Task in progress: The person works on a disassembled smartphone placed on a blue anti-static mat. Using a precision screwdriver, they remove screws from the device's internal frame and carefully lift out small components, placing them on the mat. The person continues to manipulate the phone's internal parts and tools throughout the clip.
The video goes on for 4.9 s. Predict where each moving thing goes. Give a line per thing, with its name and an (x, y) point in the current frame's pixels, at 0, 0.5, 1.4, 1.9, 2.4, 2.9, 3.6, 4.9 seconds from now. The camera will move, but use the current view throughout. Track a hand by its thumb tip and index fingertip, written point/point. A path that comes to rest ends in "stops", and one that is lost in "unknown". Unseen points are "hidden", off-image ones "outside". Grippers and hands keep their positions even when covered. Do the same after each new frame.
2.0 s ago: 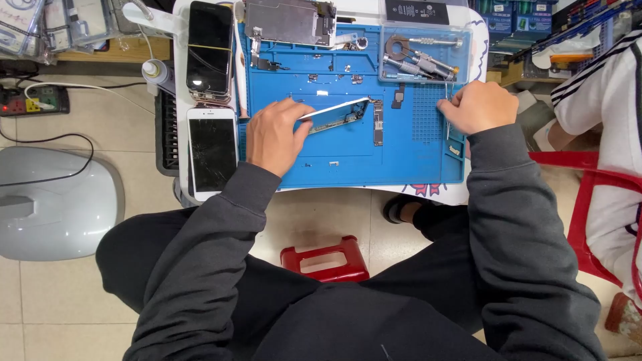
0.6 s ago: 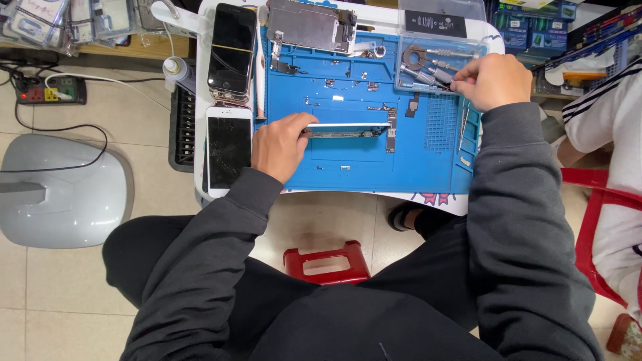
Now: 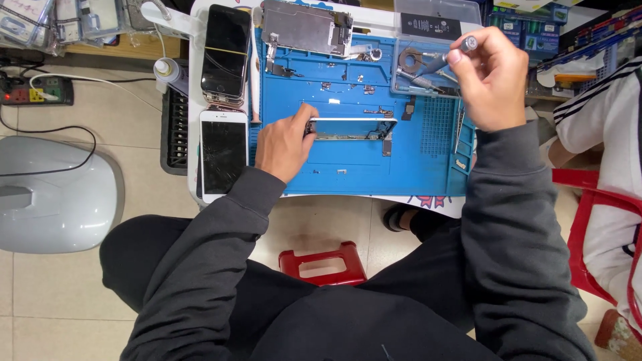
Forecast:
opened white smartphone: (350, 127) (325, 130) (320, 130) stops
gray precision screwdriver: (441, 61) (335, 125) (328, 126) (327, 126) hidden hidden hidden hidden
right hand: (453, 49)/(457, 53) (334, 124)/(333, 124) (327, 127)/(326, 128) (325, 128)/(324, 127) (322, 119)/(320, 116) (320, 123)/(314, 115) (324, 125)/(314, 113) (323, 122)/(316, 118)

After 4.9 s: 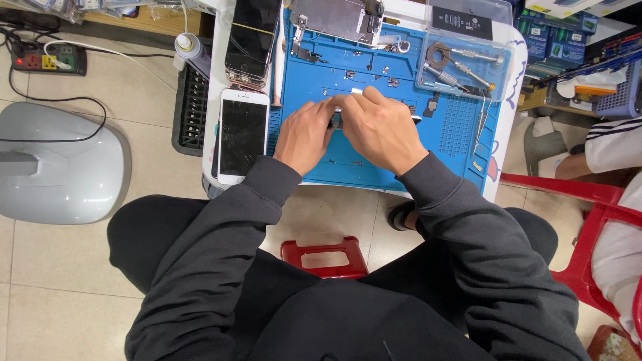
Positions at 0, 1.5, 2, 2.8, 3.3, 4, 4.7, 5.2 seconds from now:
opened white smartphone: (338, 118) (340, 122) (340, 121) (341, 121) (343, 121) (374, 122) stops
gray precision screwdriver: hidden hidden hidden hidden hidden (459, 97) (492, 66) (466, 71)
right hand: (349, 110)/(342, 106) (349, 118)/(341, 110) (351, 117)/(343, 108) (353, 118)/(346, 109) (355, 119)/(345, 109) (480, 83)/(467, 67) (495, 69)/(497, 57) (479, 81)/(480, 73)

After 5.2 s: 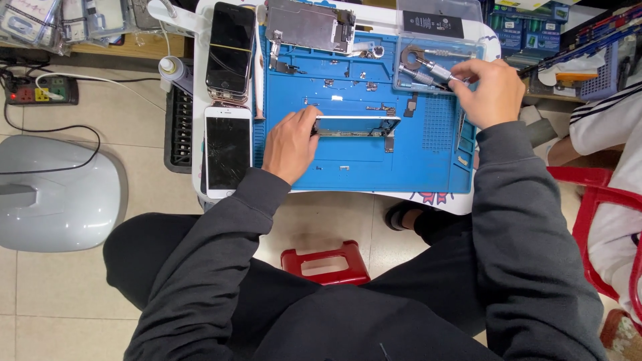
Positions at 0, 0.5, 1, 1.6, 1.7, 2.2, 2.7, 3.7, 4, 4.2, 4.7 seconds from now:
metal tweezers: (461, 125) (461, 125) (461, 125) (404, 152) (409, 156) (390, 138) (358, 141) (351, 143) stops
right hand: (454, 80)/(454, 72) (463, 86)/(472, 87) (463, 102)/(453, 97) (387, 143)/(392, 121) (390, 142)/(386, 126) (373, 136)/(371, 130) (342, 144)/(338, 142) stops

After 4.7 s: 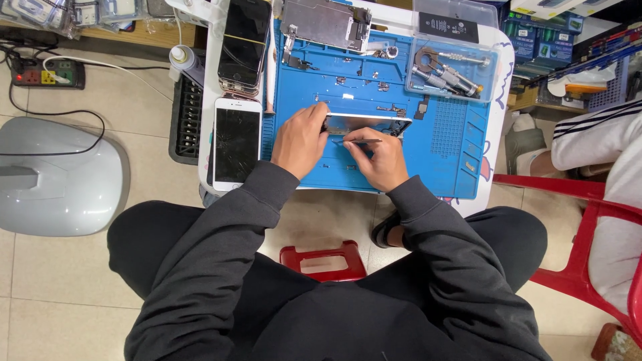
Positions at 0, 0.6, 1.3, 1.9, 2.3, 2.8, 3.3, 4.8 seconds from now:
metal tweezers: (359, 140) (360, 141) (409, 84) (368, 62) (367, 62) (367, 62) (379, 52) (457, 122)
right hand: (349, 141)/(345, 138) (348, 140)/(346, 138) (388, 81)/(385, 80) (353, 62)/(348, 60) (351, 64)/(346, 60) (350, 65)/(346, 60) (361, 55)/(354, 44) (468, 94)/(467, 91)

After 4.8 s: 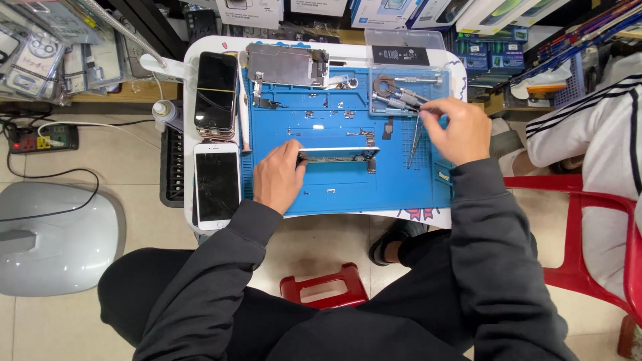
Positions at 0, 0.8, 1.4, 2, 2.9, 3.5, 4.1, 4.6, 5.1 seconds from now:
opened white smartphone: (337, 154) (334, 157) (339, 149) (320, 156) (336, 139) (336, 148) (337, 147) (337, 147) (316, 147)
gray precision screwdriver: (409, 99) (410, 99) (424, 96) (334, 155) (327, 162) (363, 144) (382, 144) (375, 142) (332, 151)
left hand: (304, 162)/(299, 156) (298, 159)/(299, 160) (306, 157)/(300, 152) (303, 157)/(302, 158) (303, 158)/(308, 133) (303, 160)/(305, 145) stops
right hand: (426, 111)/(424, 109) (425, 104)/(425, 102) (441, 75)/(440, 86) (325, 147)/(327, 152) (318, 160)/(319, 159) (365, 127)/(361, 136) (393, 125)/(385, 129) (383, 123)/(375, 128) (325, 145)/(324, 147)

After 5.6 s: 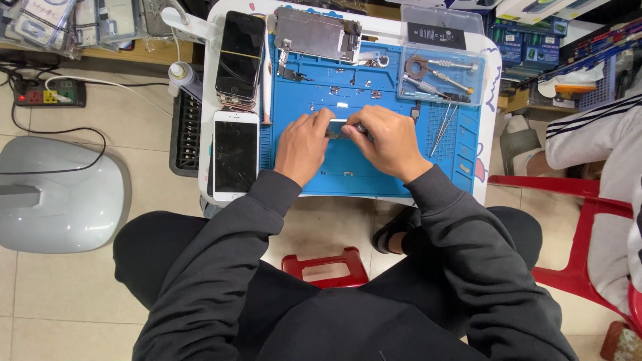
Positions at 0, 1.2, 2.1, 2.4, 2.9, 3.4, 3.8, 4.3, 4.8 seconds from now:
opened white smartphone: (338, 127) (356, 128) stops
gray precision screwdriver: (355, 129) (454, 166) (405, 152) (400, 153) (392, 154) (390, 157) stops
right hand: (348, 123)/(350, 128) (468, 146)/(456, 155) (408, 132)/(401, 143) (402, 135)/(394, 144) (390, 136)/(384, 147) (387, 141)/(381, 150) stops

